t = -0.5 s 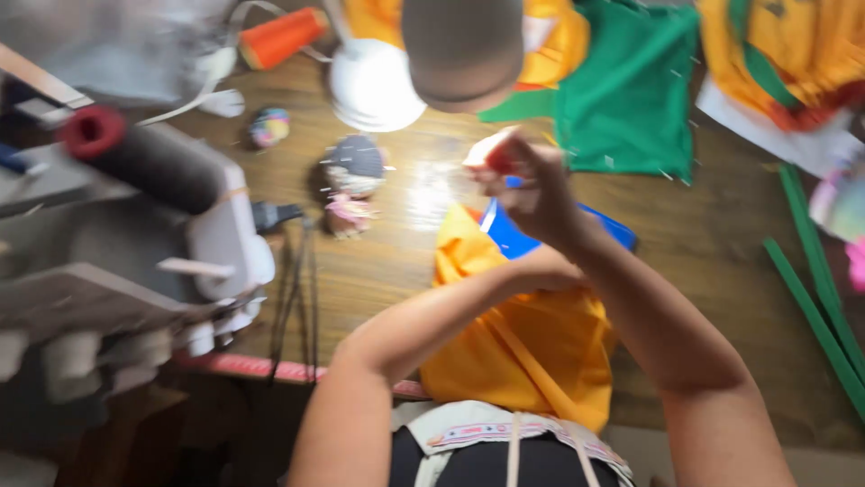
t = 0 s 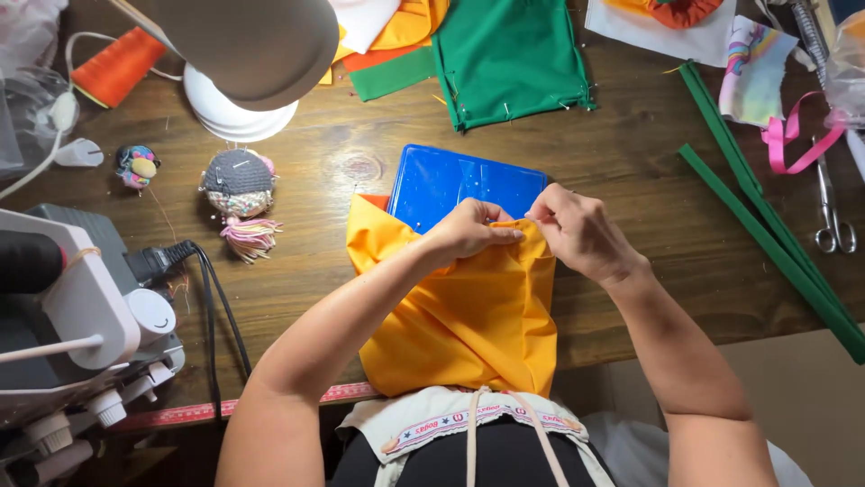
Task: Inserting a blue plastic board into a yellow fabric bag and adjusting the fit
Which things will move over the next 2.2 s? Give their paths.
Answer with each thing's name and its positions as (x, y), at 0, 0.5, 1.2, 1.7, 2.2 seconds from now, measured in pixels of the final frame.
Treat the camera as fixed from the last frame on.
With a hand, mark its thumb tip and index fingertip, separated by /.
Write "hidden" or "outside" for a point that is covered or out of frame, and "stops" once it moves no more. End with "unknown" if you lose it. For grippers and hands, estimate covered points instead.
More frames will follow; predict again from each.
small sewing pin: (524, 219) (521, 220) (516, 222) (515, 215) (505, 215)
right hand: (540, 214)/(540, 220) (512, 230)/(508, 228) (518, 211)/(525, 213) (508, 202)/(509, 197) (501, 207)/(503, 207)

